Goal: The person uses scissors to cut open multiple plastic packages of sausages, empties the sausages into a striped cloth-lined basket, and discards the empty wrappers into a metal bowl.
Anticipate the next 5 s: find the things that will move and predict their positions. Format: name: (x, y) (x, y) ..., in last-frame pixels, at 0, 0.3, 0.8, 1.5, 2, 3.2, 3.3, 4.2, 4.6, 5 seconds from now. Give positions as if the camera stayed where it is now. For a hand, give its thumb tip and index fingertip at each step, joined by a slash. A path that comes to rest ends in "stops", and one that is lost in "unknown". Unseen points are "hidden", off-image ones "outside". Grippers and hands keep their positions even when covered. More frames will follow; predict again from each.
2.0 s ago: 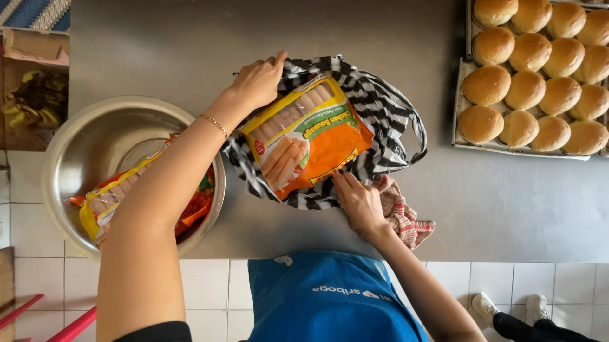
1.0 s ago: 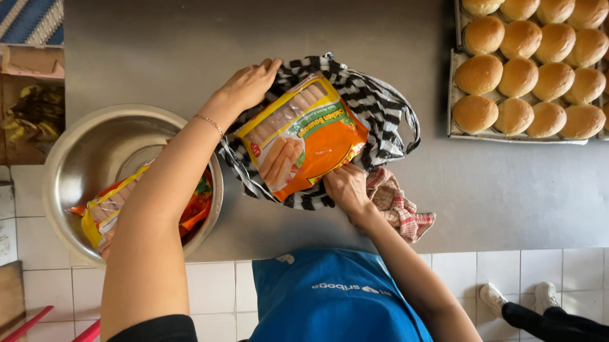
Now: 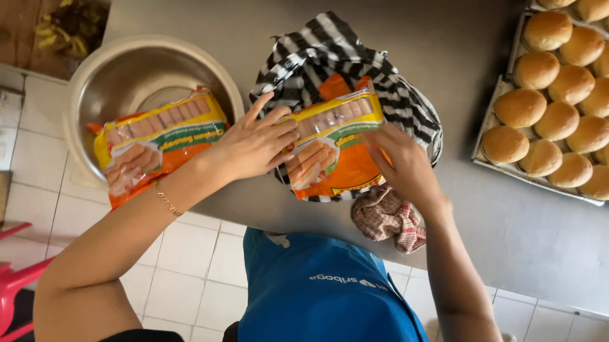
black-and-white striped plastic bag: (347, 100) (347, 100) (347, 100) (347, 100) (347, 100) (335, 103) (333, 103) (265, 110) stops
steel bowl: (154, 116) (154, 116) (154, 116) (154, 116) (154, 116) (154, 116) (154, 116) (154, 116) (150, 127) (116, 77)
orange and yellow sausage package: (160, 143) (160, 143) (160, 143) (118, 112) outside (307, 92) (310, 95) (300, 89) stops
left hand: (294, 160)/(292, 144) (279, 168)/(262, 147) (78, 150)/(45, 148) (55, 131)/(97, 152) outside (271, 52)/(279, 36) (273, 56)/(277, 49) (221, 74)/(201, 14) (91, 152)/(69, 143) (16, 159)/outside
right hand: (369, 155)/(366, 147) (337, 109)/(332, 102) (236, 108)/(234, 107) (145, 145)/(121, 110) outside (307, 110)/(309, 111) (308, 102)/(306, 97) (307, 126)/(291, 87) (206, 159)/(229, 113) (236, 119)/(272, 72)

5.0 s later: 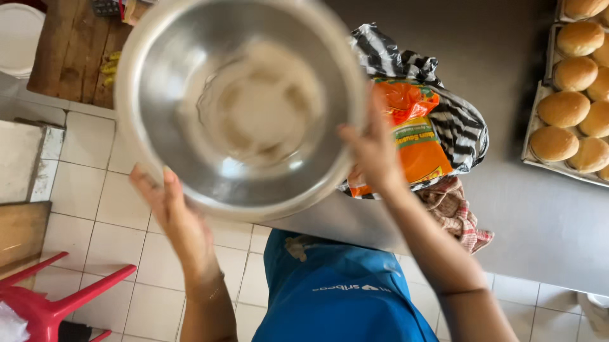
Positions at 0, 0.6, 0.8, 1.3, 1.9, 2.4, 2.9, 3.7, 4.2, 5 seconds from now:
black-and-white striped plastic bag: (438, 106) (438, 106) (418, 115) (406, 118) (398, 125) (352, 184) (352, 184) (401, 116) (396, 118) (396, 118)
steel bowl: (243, 103) (498, 14) outside (422, 16) (424, 34) (382, 50) (239, 147) stops
orange and yellow sausage package: (407, 154) (407, 154) (407, 154) (407, 154) (407, 154) (407, 154) (407, 154) (417, 150) (407, 148) (394, 158)
red checkered cloth: (455, 211) (455, 211) (455, 211) (455, 211) (455, 211) (455, 211) (455, 211) (515, 215) (488, 210) (488, 210)
left hand: (177, 174)/(152, 156) (347, 51)/(342, 58) (342, 33)/(342, 40) (332, 43)/(336, 39) (336, 39)/(335, 41) (160, 145)/(161, 114) (175, 195)/(149, 183) (403, 175)/(400, 175) (402, 151)/(401, 151) (424, 180)/(429, 184)
right hand: (335, 133)/(365, 90) (594, 41)/outside (586, 27)/outside (509, 84)/(521, 73) (520, 94)/(531, 83) (444, 112)/(478, 94) (308, 177)/(317, 155) (485, 203)/(490, 193) (433, 180)/(434, 175) outside

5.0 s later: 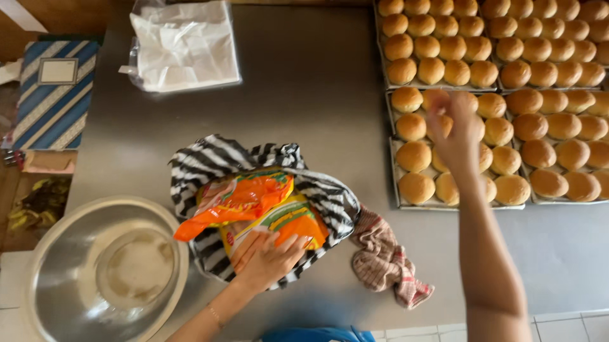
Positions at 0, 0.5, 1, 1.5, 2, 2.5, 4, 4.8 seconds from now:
orange and yellow sausage package: (276, 228) (276, 228) (276, 228) (276, 228) (276, 228) (276, 228) (266, 236) (281, 230)
black-handled knife: hidden hidden hidden (350, 214) (369, 209) (374, 208) (364, 201) (364, 201)
single sausage: hidden (307, 263) (198, 310) (271, 306) (223, 285) (288, 257) (265, 250) (268, 240)
left hand: (295, 254)/(301, 256) (306, 277)/(300, 260) (169, 334)/(162, 317) (278, 286)/(280, 271) (219, 274)/(228, 262) (293, 281)/(285, 254) (272, 265)/(268, 238) (274, 239)/(282, 213)

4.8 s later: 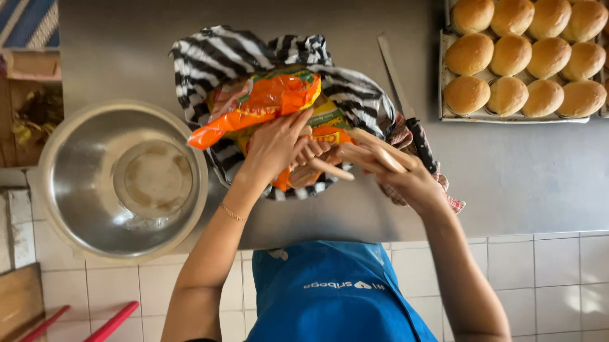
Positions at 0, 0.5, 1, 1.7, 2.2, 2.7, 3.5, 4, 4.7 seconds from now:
orange and yellow sausage package: (309, 138) (306, 142) (311, 147) (302, 147) (291, 128) (289, 141) (292, 146) (289, 144) (301, 138)
single sausage: (300, 145) (303, 137) hidden hidden (276, 154) (281, 176) (278, 202) (277, 201) (284, 182)
small bunch of sausages: (376, 154) (335, 96) (343, 99) stops
single sausage: (331, 169) (331, 169) (331, 169) (343, 88) (342, 96) stops
left hand: (304, 146)/(313, 116) (325, 160)/(312, 115) (318, 127)/(316, 92) (296, 191)/(279, 168) (266, 153)/(270, 152) (281, 169)/(275, 172) (273, 190)/(279, 177) (271, 185)/(282, 176) (281, 164)/(293, 154)
right hand: (366, 186)/(354, 160) (345, 127)/(337, 94) (356, 201)/(361, 187) (355, 111)/(363, 100) (318, 158)/(309, 145) (295, 169)/(305, 154) (280, 181)/(272, 177) (292, 168)/(284, 171) (300, 181)/(299, 178)

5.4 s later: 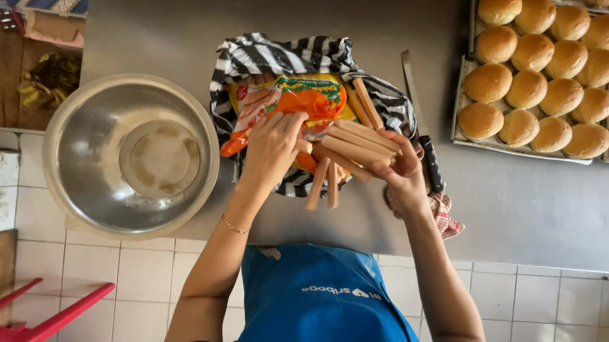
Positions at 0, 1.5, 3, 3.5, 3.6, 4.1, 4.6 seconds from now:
black-and-white striped plastic bag: (312, 109) (312, 109) (312, 109) (317, 104) (313, 97) stops
orange and yellow sausage package: (309, 143) (321, 149) (321, 149) (321, 149) (321, 149) (321, 149) (297, 139)
orange and yellow sausage package: (290, 103) (290, 103) (290, 103) (303, 89) (299, 87) (327, 68) (327, 68)
single sausage: (304, 146) (334, 229) hidden hidden hidden hidden hidden
large bunch of sausages: (360, 147) (380, 97) stops
handful of sausages: (324, 183) (332, 216) (368, 99) (357, 104) stops
left hand: (304, 141)/(305, 124) (332, 242)/(352, 225) (340, 137)/(393, 111) (282, 109)/(303, 77) (271, 102)/(290, 67) (279, 180)/(245, 168) (258, 146)/(271, 169)
right hand: (373, 167)/(386, 136) (365, 201)/(366, 183) (406, 73)/(405, 50) (435, 80)/(430, 67) (438, 81)/(443, 67) (351, 173)/(350, 161) (367, 136)/(365, 133)

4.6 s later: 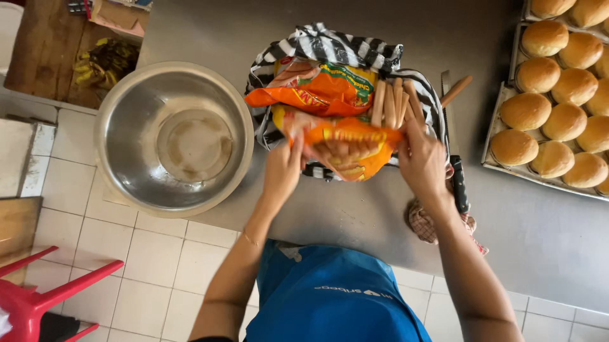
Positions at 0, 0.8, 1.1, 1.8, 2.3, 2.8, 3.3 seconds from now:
black-and-white striped plastic bag: (347, 100) (347, 100) (347, 100) (378, 116) (354, 114) (354, 119) (389, 112)
orange and yellow sausage package: (341, 141) (325, 92) (345, 91) (345, 91) (334, 101) stops
left hand: (301, 143)/(308, 166) (272, 62)/(290, 77) (352, 189)/(351, 171) (373, 212)/(361, 184) (360, 141)/(347, 130) (363, 125)/(358, 104) (432, 87)/(432, 79)
right hand: (403, 147)/(401, 145) (426, 87)/(419, 85) (454, 181)/(465, 169) (484, 136)/(501, 109) (440, 119)/(425, 98) (380, 62)/(372, 55) (470, 171)/(482, 159)

